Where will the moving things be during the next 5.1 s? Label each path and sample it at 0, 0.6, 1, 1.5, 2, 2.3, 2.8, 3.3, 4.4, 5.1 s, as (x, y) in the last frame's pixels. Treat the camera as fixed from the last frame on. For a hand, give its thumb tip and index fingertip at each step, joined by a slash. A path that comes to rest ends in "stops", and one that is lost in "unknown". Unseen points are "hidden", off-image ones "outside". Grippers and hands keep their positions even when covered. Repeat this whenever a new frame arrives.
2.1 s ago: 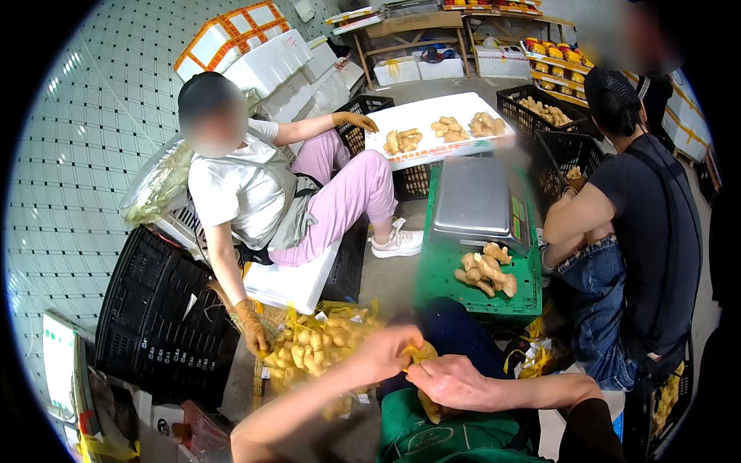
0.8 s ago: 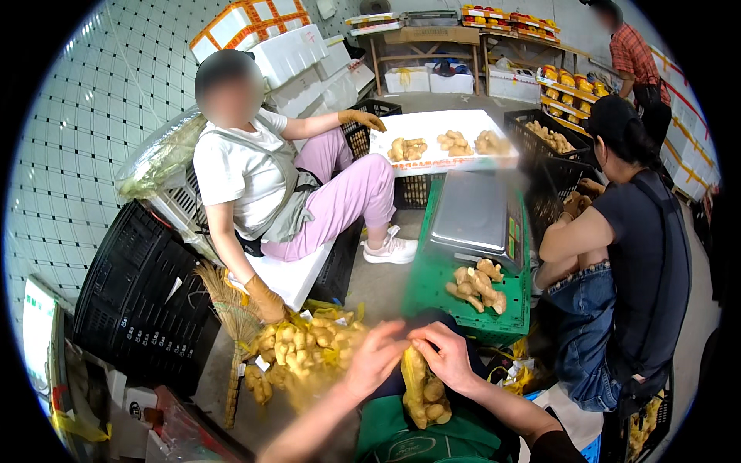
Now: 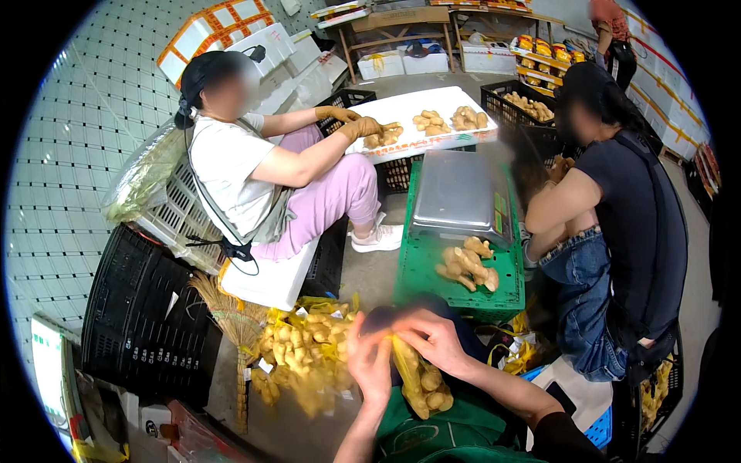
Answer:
yellow mesh bag of ginger: (423, 384) (426, 386) (427, 383) (431, 384) (425, 383) (425, 384) (422, 378) (426, 375) (448, 382) (615, 427)
left hand: (388, 341)/(387, 333) (379, 342)/(380, 334) (377, 336)/(379, 325) (379, 338)/(385, 328) (388, 339)/(388, 336) (386, 337)/(390, 337) (387, 331)/(390, 331) (406, 322)/(417, 321) (420, 365)/(416, 346) (535, 409)/(545, 397)
right hand: (403, 334)/(399, 325) (396, 332)/(392, 325) (387, 330)/(385, 310) (390, 337)/(387, 312) (397, 342)/(396, 326) (404, 346)/(397, 333) (408, 330)/(406, 324) (416, 304)/(420, 302) (386, 398)/(397, 390) unknown

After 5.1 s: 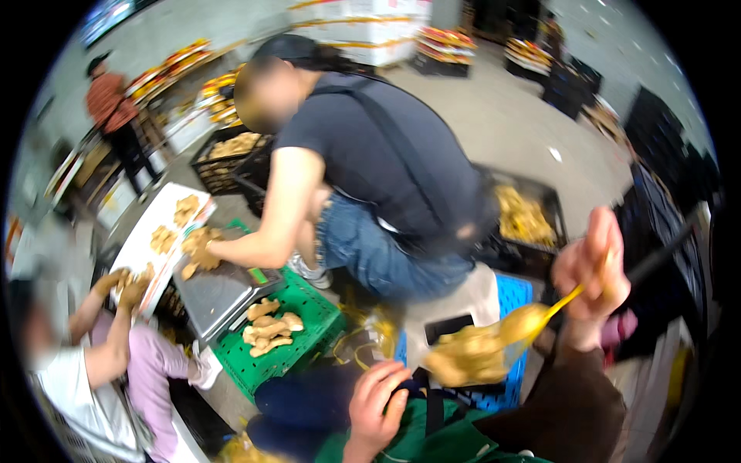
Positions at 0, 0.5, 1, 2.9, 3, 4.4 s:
yellow mesh bag of ginger: (480, 352) (549, 196) hidden hidden hidden hidden
yellow mesh bag with white tag: hidden hidden hidden (333, 329) (325, 334) (266, 423)
left hand: (407, 389)/(403, 373) (309, 391)/(312, 380) outside/(246, 443) (298, 390)/(259, 373) (307, 383)/(270, 366) (256, 432)/(255, 430)
right hand: (610, 248)/(600, 251) (561, 166)/(560, 169) (465, 335)/(472, 337) (330, 321)/(334, 323) (323, 328)/(325, 329) (282, 412)/(284, 415)

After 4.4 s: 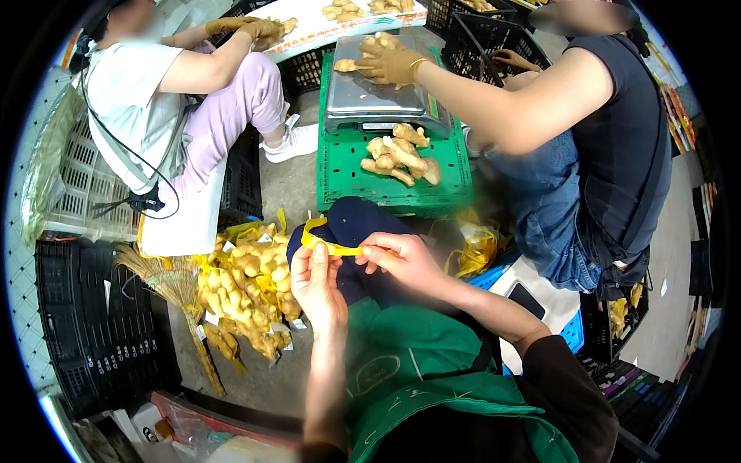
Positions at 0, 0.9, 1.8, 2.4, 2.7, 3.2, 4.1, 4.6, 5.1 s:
yellow mesh bag with white tag: (336, 248) (352, 259) (367, 281) (377, 267) (359, 272) (349, 272) (368, 263) (371, 271) (373, 271)
left hand: (316, 249)/(315, 245) (342, 272)/(343, 270) (358, 281)/(351, 277) (368, 277)/(364, 277) (334, 258)/(335, 257) (327, 259)/(334, 261) (343, 261)/(344, 260) (360, 278)/(354, 276) (364, 273)/(366, 267)
right hand: (366, 250)/(360, 253) (364, 257)/(361, 257) (372, 260)/(372, 264) (386, 234)/(380, 241) (374, 259)/(373, 263) (363, 265)/(368, 267) (369, 247)/(366, 248) (373, 250)/(365, 253) (383, 255)/(380, 246)

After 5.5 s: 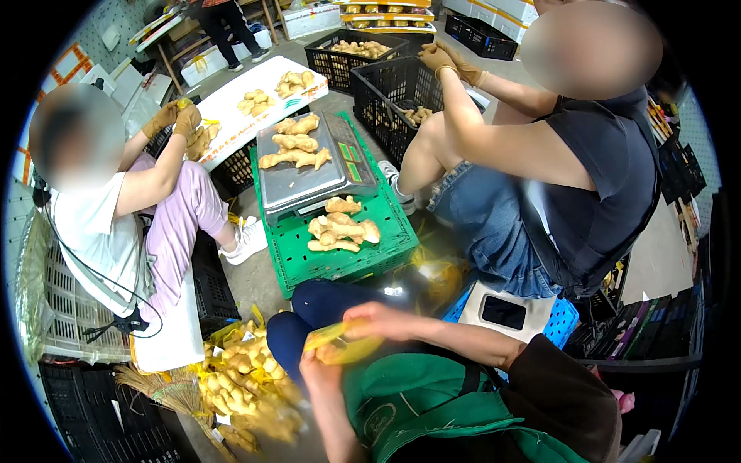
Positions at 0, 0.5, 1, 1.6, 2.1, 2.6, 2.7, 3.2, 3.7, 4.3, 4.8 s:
yellow mesh bag with white tag: (342, 343) (356, 282) (357, 264) (342, 286) (337, 311) (302, 326) (310, 338) (315, 332) (316, 337) (342, 330) (337, 331)
slender ginger piece: (342, 227) (342, 227) (364, 205) (353, 268) (342, 308) (311, 336) (313, 344) (315, 334) (308, 329) (330, 326) (335, 331)
left hand: (311, 342)/(320, 336) (340, 281)/(347, 272) (332, 272)/(336, 258) (336, 281)/(333, 267) (316, 298)/(324, 289) (289, 326)/(283, 319) (290, 334)/(286, 327) (297, 322)/(305, 326) (301, 334)/(311, 333) (318, 321)/(328, 320) (313, 320)/(324, 318)
right hand: (348, 331)/(345, 331) (353, 241)/(352, 232) (357, 216)/(357, 211) (362, 291)/(355, 275) (353, 314)/(344, 297) (311, 326)/(297, 324) (318, 335)/(301, 331) (331, 347)/(321, 336) (342, 345)/(334, 346) (354, 240)/(348, 220) (358, 244)/(350, 236)

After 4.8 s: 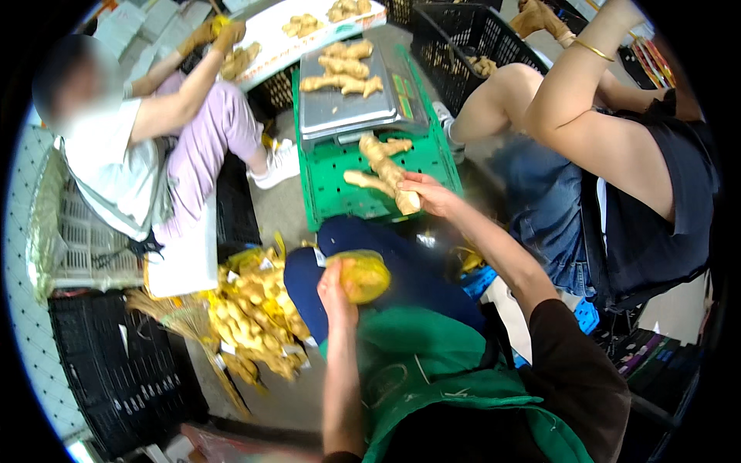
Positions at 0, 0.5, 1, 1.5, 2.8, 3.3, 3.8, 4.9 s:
yellow mesh bag with white tag: (361, 277) (351, 274) (339, 280) (347, 286) (368, 310) (386, 319) (382, 324) (371, 289)
slender ginger piece: (359, 278) (348, 273) (335, 267) (339, 273) (341, 286) (355, 284) (350, 290) hidden
large branched ginger root: (388, 172) (412, 266) (388, 326) (405, 326) (385, 334) (390, 337) (382, 337) (364, 292)
left hand: (337, 260)/(349, 260) (336, 260)/(350, 259) (317, 283)/(327, 278) (314, 280)/(328, 282) (389, 340)/(387, 325) (369, 350)/(366, 340) (368, 348)/(368, 348) (350, 309)/(346, 301)
right hand: (400, 185)/(393, 174) (376, 297)/(366, 266) (365, 296)/(345, 293) (381, 309)/(358, 308) (413, 327)/(401, 313) (420, 321)/(422, 317) (426, 318)/(430, 312) (423, 265)/(406, 263)

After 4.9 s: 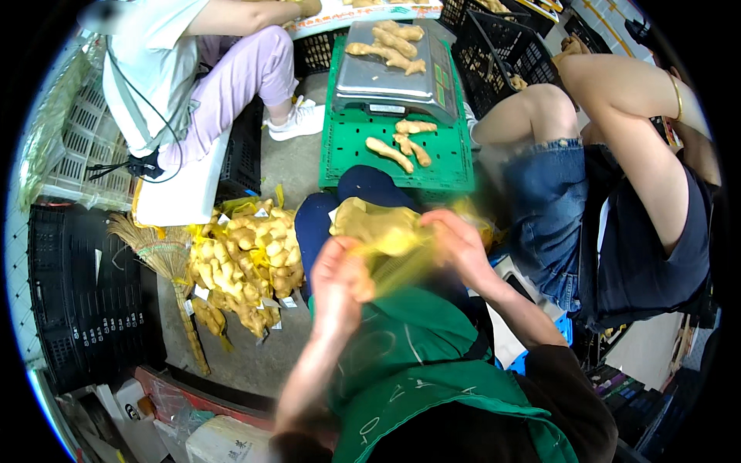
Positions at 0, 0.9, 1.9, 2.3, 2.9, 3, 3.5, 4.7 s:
yellow mesh bag with white tag: (384, 241) (386, 266) (381, 261) (386, 261) (378, 259) (377, 258) (370, 258) (374, 270)
large branched ginger root: (387, 234) (388, 263) (387, 262) (389, 261) (380, 259) (383, 258) (373, 258) (372, 265)
long finger-shaped ginger piece: (390, 153) (392, 158) (417, 318) (421, 307) (396, 278) (388, 268) (374, 254) (372, 265)
left hand: (360, 255)/(358, 247) (392, 301)/(388, 289) (413, 286)/(413, 278) (419, 293)/(420, 277) (414, 296)/(415, 282) (419, 296)/(421, 283) (423, 298)/(426, 289) (385, 288)/(386, 275)
right hand: (436, 230)/(421, 225) (393, 164)/(395, 154) (425, 317)/(419, 307) (420, 318)/(421, 299) (415, 302)/(418, 288) (419, 298)/(423, 288) (404, 282)/(407, 275) (419, 308)/(425, 299)

